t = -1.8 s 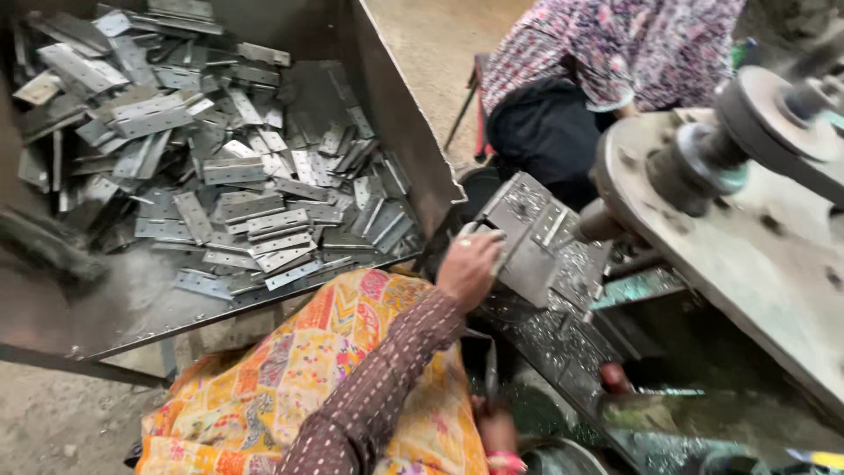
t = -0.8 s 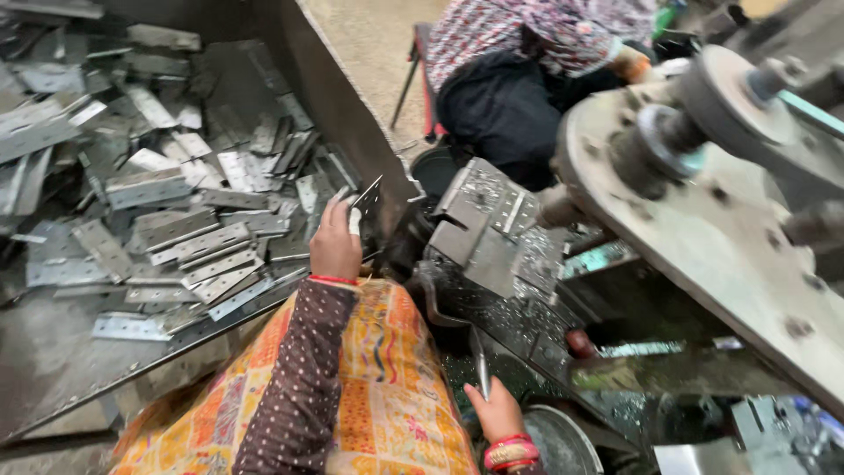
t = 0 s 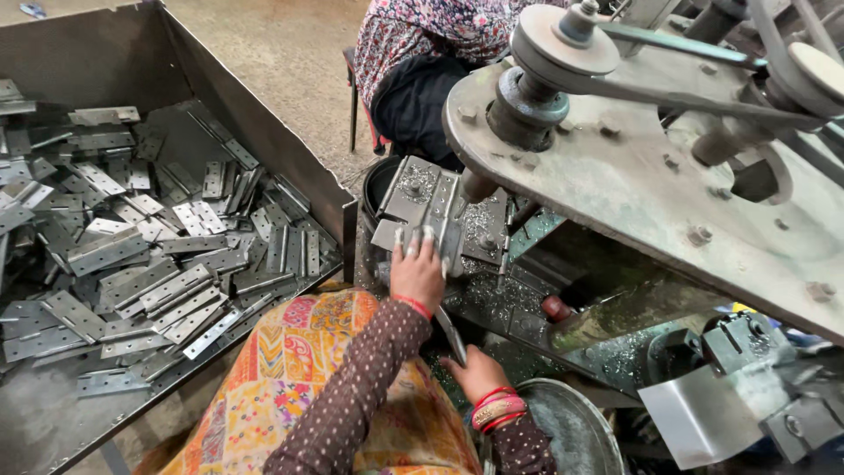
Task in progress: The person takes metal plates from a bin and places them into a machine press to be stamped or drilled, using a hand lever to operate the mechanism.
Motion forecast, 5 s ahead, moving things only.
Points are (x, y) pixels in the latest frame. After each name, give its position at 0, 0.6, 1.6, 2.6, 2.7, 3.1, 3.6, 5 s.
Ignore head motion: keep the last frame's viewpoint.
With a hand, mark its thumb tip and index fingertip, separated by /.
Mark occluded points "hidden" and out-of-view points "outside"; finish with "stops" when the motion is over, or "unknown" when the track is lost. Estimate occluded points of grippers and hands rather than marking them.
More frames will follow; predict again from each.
bent steel hand lever: (447, 327) (441, 336) (439, 343) (446, 332) (444, 330) (455, 333) stops
steel hinge plate: (442, 241) (442, 224) (450, 207) (447, 289) (443, 289) (474, 313) (421, 330) hidden
left hand: (433, 267)/(430, 250) (434, 248)/(432, 232) (436, 238)/(438, 224) (434, 286)/(435, 266) (430, 285)/(431, 258) (432, 322)/(440, 295) (406, 355)/(419, 332) (304, 238)/(287, 225)
right hand: (443, 361)/(467, 363) (441, 375)/(461, 372) (435, 376)/(451, 371) (441, 362)/(461, 363) (440, 361)/(461, 361) (446, 354)/(467, 338) (451, 356)/(467, 335) (450, 367)/(467, 350)

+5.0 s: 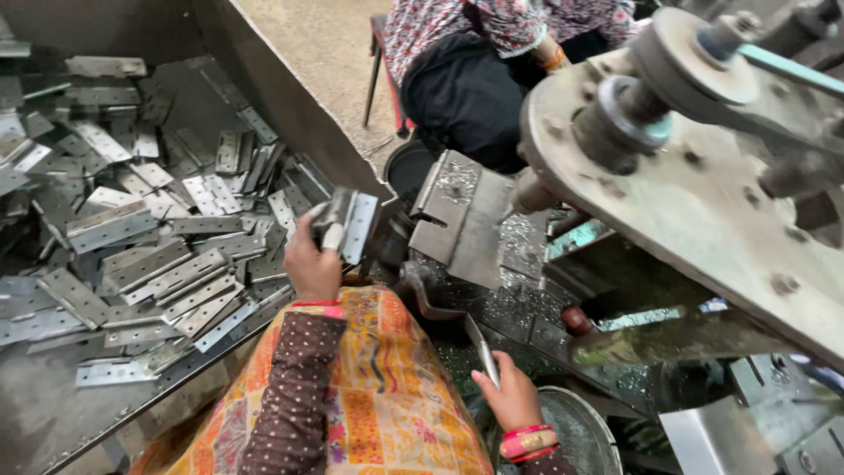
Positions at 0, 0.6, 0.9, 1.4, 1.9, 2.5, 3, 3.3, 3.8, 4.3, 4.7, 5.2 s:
bent steel hand lever: (476, 336) (471, 331) (469, 332) (458, 330) (459, 339) (461, 333) (457, 338) (469, 329) stops
steel hinge plate: (350, 224) (476, 256) (489, 231) (487, 222) (496, 215) (493, 199) (494, 207) (504, 278) (465, 220) (483, 230) (491, 233) (493, 230)
left hand: (338, 227)/(322, 212) (463, 280)/(462, 251) (479, 252)/(475, 232) (474, 243)/(473, 228) (476, 240)/(477, 229) (473, 234)/(475, 228) (472, 246)/(475, 239) (482, 301)/(485, 285) (475, 263)/(477, 249) (469, 250)/(459, 228) (476, 264)/(475, 249) (473, 254)/(475, 242)
right hand: (476, 372)/(492, 355) (470, 367)/(487, 349) (468, 366)/(486, 351) (456, 371)/(477, 366) (457, 375)/(474, 372) (456, 373)/(475, 372) (453, 375)/(472, 368) (463, 368)/(480, 368) (461, 365)/(480, 366) (464, 369)/(482, 370) (461, 368)/(481, 367) (461, 368)/(479, 363)

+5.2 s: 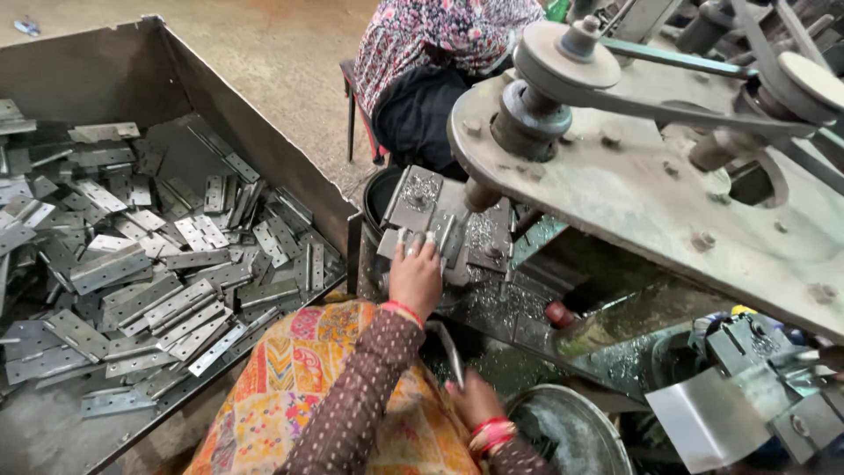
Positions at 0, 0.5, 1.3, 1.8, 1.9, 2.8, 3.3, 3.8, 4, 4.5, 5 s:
steel hinge plate: (446, 236) (447, 227) (450, 208) (448, 208) (448, 208) (448, 208) (448, 208) (448, 208) hidden hidden hidden
steel hinge plate: hidden hidden hidden (257, 255) (257, 255) (267, 255) (440, 257) (445, 239) stops
left hand: (434, 262)/(435, 251) (436, 257)/(436, 248) (445, 241)/(445, 234) (351, 268)/(337, 256) (312, 269)/(293, 251) (277, 260)/(286, 249) (437, 292)/(445, 273) (438, 263)/(434, 252) stops
right hand: (447, 379)/(466, 373) (444, 384)/(460, 378) (449, 385)/(466, 376) (460, 392)/(480, 392) (460, 391)/(478, 391) (457, 389)/(472, 388) (446, 384)/(467, 383) (447, 385)/(469, 381) (445, 386)/(461, 384) (445, 384)/(461, 382) (447, 388)/(465, 388)

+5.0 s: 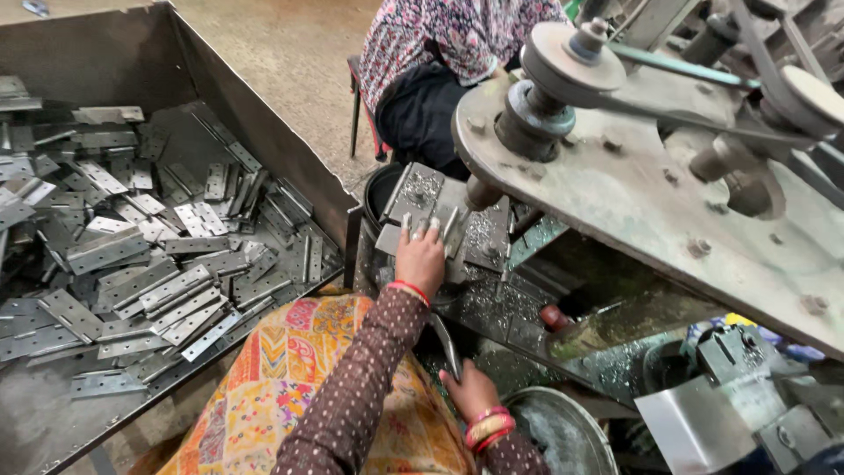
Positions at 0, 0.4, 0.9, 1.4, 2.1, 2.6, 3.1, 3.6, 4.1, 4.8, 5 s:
steel hinge plate: (448, 228) (447, 224) (446, 208) (450, 210) (454, 202) (456, 270) (417, 228) (441, 235) (440, 229) (448, 222) (451, 222)
left hand: (435, 251)/(436, 245) (435, 250)/(437, 241) (437, 231)/(437, 227) (439, 237)/(440, 234) (445, 228)/(446, 225) (450, 285)/(451, 276) (439, 257)/(430, 236) (440, 264)/(437, 250) (437, 251)/(432, 238) (441, 245)/(438, 232) (440, 246)/(438, 233)

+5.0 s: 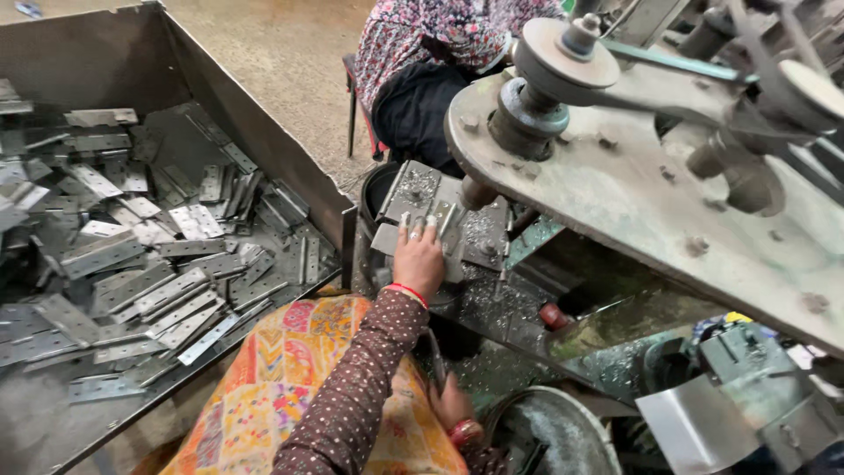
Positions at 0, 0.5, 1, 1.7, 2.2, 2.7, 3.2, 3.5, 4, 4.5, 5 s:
bent steel hand lever: (435, 354) (435, 354) (441, 352) (455, 347) (458, 349) (448, 347) (446, 341) (446, 338) (441, 345) (436, 355) (441, 353)
steel hinge plate: (446, 222) (445, 211) (448, 198) stops
steel hinge plate: hidden hidden hidden (232, 202) (242, 200) (354, 198) (412, 253) (442, 241) (437, 229) (442, 233) (447, 222)
left hand: (436, 247)/(433, 233) (438, 241)/(436, 230) (449, 239)/(447, 236) (278, 260)/(280, 257) (255, 254)/(259, 252) (336, 242)/(342, 234) (430, 279)/(406, 256) (435, 264)/(434, 247) (431, 252)/(428, 237) (433, 256)/(430, 242) (438, 249)/(434, 236)
right hand: (430, 378)/(444, 374) (429, 383)/(447, 375) (438, 378)/(453, 377) (450, 386)/(466, 388) (452, 384)/(468, 388) (443, 382)/(460, 382) (441, 377)/(465, 377) (442, 372)/(465, 373) (437, 377)/(456, 375) (429, 383)/(445, 377) (434, 384)/(452, 374)

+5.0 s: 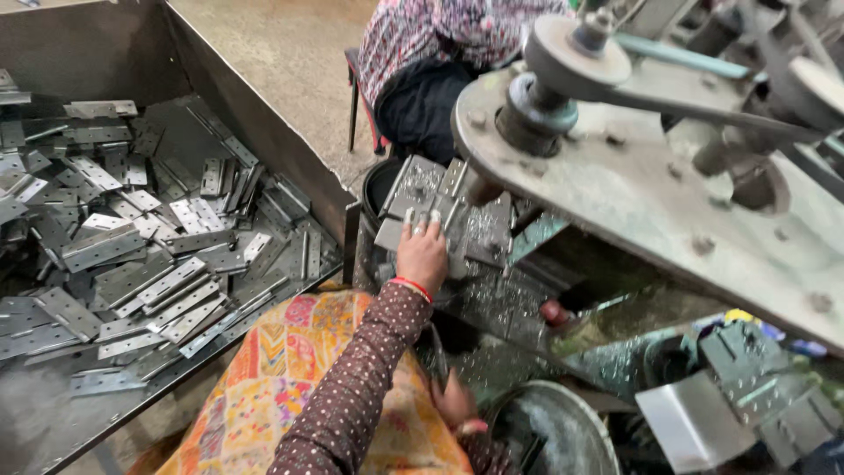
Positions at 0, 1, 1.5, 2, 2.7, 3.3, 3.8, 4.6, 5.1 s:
bent steel hand lever: (438, 348) (431, 353) (442, 340) (444, 338) (445, 337) (442, 341) (444, 343) (439, 357) (455, 338)
steel hinge plate: (448, 218) (451, 198) (438, 247) (436, 224) (443, 234) (443, 219) (445, 212) (450, 201) (444, 210)
left hand: (438, 244)/(435, 231) (442, 231)/(442, 222) (434, 286)/(433, 267) (454, 254)/(454, 244) (435, 256)/(432, 234) (437, 243)/(434, 229) (437, 241)/(436, 229) (448, 235)/(447, 232) (276, 282)/(273, 270)
right hand: (430, 379)/(448, 369) (426, 378)/(442, 378) (434, 366)/(453, 371) (436, 366)/(455, 369) (438, 368)/(460, 369) (436, 375)/(454, 375) (437, 376)/(458, 375) (432, 383)/(450, 379) (452, 377)/(470, 380)

